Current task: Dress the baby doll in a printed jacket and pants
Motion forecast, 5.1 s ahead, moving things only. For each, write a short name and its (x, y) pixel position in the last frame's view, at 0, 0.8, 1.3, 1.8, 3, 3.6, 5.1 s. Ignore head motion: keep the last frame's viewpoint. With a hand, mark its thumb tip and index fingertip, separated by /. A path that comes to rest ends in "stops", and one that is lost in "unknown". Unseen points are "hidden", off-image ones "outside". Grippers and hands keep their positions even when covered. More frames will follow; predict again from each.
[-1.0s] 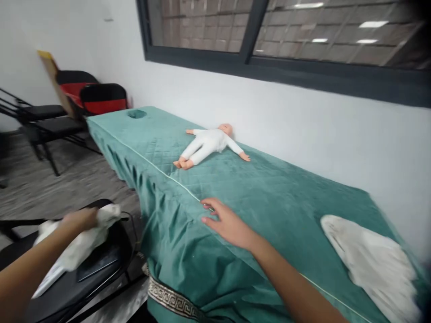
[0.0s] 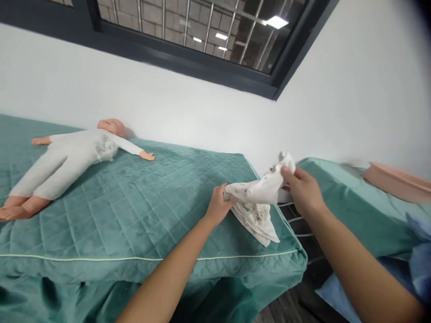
white baby jacket with teal print: (256, 195) (227, 179) (173, 173) (167, 176) (180, 184) (181, 182) (145, 163)
white baby pants with teal print: (258, 223) (227, 199) (274, 196) (266, 223) stops
left hand: (236, 199)/(227, 184) (216, 166)/(216, 167) (180, 130)/(179, 134) (184, 128)/(177, 130) (146, 151)/(143, 152) (169, 167)/(168, 161) (55, 143)/(51, 148)
right hand: (281, 166)/(276, 169) (224, 197)/(235, 180) (286, 199)/(298, 191) (245, 199)/(245, 183) (220, 163)/(220, 163) (194, 170)/(196, 169) (137, 136)/(146, 134)

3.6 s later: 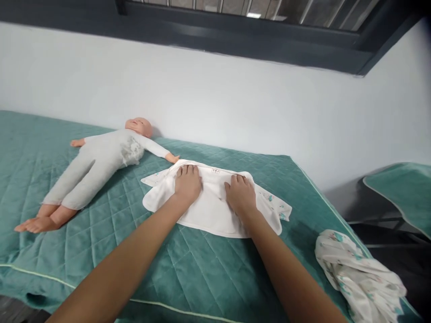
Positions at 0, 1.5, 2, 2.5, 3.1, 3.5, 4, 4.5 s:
baby doll with white cloth body: (108, 154) (108, 154) (138, 133) (222, 181) (219, 187) (235, 191) (233, 196) (236, 185)
white baby jacket with teal print: (214, 199) (172, 183) (172, 183) (172, 183) (180, 194) (189, 194) (187, 197) (192, 195)
left hand: (199, 176)/(196, 168) (83, 148)/(81, 153) (112, 125)/(125, 134) unknown
right hand: (229, 181)/(231, 178) (163, 138)/(172, 135) (144, 98)/(155, 102) (227, 148)/(238, 143) (178, 161)/(182, 159) (187, 163)/(195, 164) (190, 167)/(195, 167) (264, 172)/(263, 174)

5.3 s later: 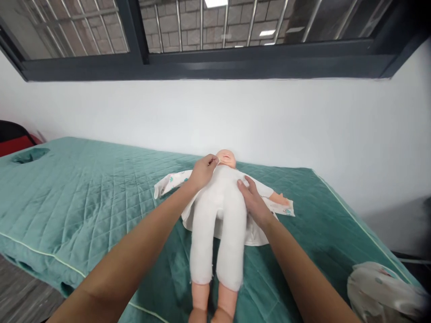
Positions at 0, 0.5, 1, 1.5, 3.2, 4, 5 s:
baby doll with white cloth body: (222, 196) (214, 196) (212, 195) (212, 195) (212, 195) (213, 203) (214, 201)
white baby jacket with teal print: (190, 205) (246, 226) (186, 188) (192, 185) (253, 220) (252, 212) (257, 193)
left hand: (218, 160)/(220, 165) (217, 162)/(218, 169) (181, 194)/(177, 190) (201, 215)/(200, 219) (264, 185)/(264, 185) (246, 187)/(250, 181) (238, 179)/(236, 176)
right hand: (238, 180)/(244, 174) (228, 186)/(237, 174) (227, 187)/(234, 175) (226, 187)/(226, 176) (258, 189)/(263, 200) (275, 191)/(281, 194) (254, 179)/(252, 168)

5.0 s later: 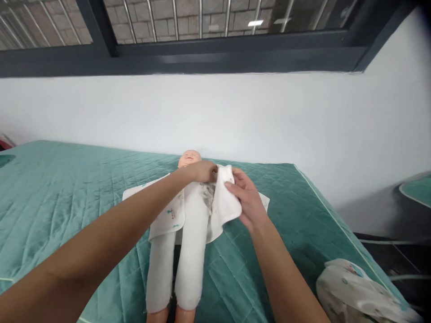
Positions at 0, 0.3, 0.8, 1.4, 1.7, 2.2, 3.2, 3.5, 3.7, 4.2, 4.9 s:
baby doll with white cloth body: (193, 205) (185, 221) (185, 221) (185, 221) (185, 221) (185, 221) (189, 212) (185, 214) stops
white baby jacket with teal print: (224, 199) (178, 207) (191, 192) (168, 204) (168, 204) (168, 204) (202, 190) (203, 189) (204, 189) (198, 189) (197, 190)
left hand: (217, 179)/(216, 177) (219, 182)/(218, 172) (187, 161)/(193, 159) (146, 208)/(152, 204) (133, 202)/(140, 185) (129, 198)/(136, 184) (186, 175)/(193, 174) (169, 172)/(177, 174) (158, 172)/(159, 171) (169, 212)/(167, 196) (174, 211)/(179, 203)
right hand: (225, 182)/(225, 170) (193, 204)/(184, 188) (189, 219)/(171, 210) (185, 227)/(169, 211) (219, 203)/(221, 198) (236, 190)/(233, 186) (223, 185)/(222, 179) (239, 183)/(236, 179) (244, 182)/(241, 180) (227, 224)/(239, 211) (218, 222)/(209, 210)

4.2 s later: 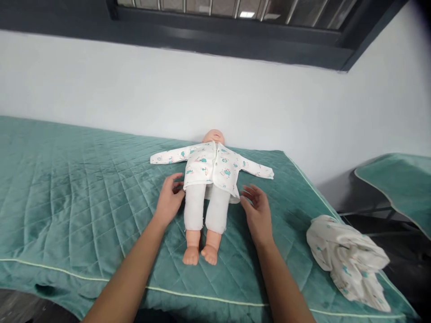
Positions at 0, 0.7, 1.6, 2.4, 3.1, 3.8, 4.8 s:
white baby jacket with teal print: (213, 167) (214, 166) (183, 162) stops
white baby pants with teal print: (347, 258) (347, 258) (344, 251) hidden hidden hidden outside
left hand: (185, 188)/(182, 174) (195, 186)/(197, 179) (174, 209)/(173, 214) unknown
right hand: (241, 195)/(250, 184) (235, 193)/(226, 183) (325, 271)/(333, 256) unknown

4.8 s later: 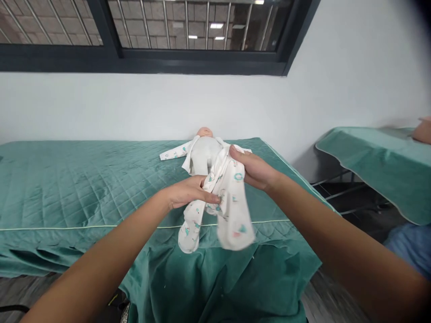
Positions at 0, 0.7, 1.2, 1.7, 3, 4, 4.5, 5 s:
white baby pants with teal print: (222, 197) (213, 192) (210, 207) (216, 190) (208, 176) (208, 176) (205, 175) (205, 172)
left hand: (222, 198)/(224, 189) (219, 173)/(220, 173) unknown
right hand: (227, 149)/(215, 159) (223, 175)/(222, 177) (224, 190)/(221, 188) (234, 174)/(230, 174) (212, 149)/(216, 156) (210, 156)/(208, 156) (205, 168)/(201, 165) (205, 166)/(202, 165)

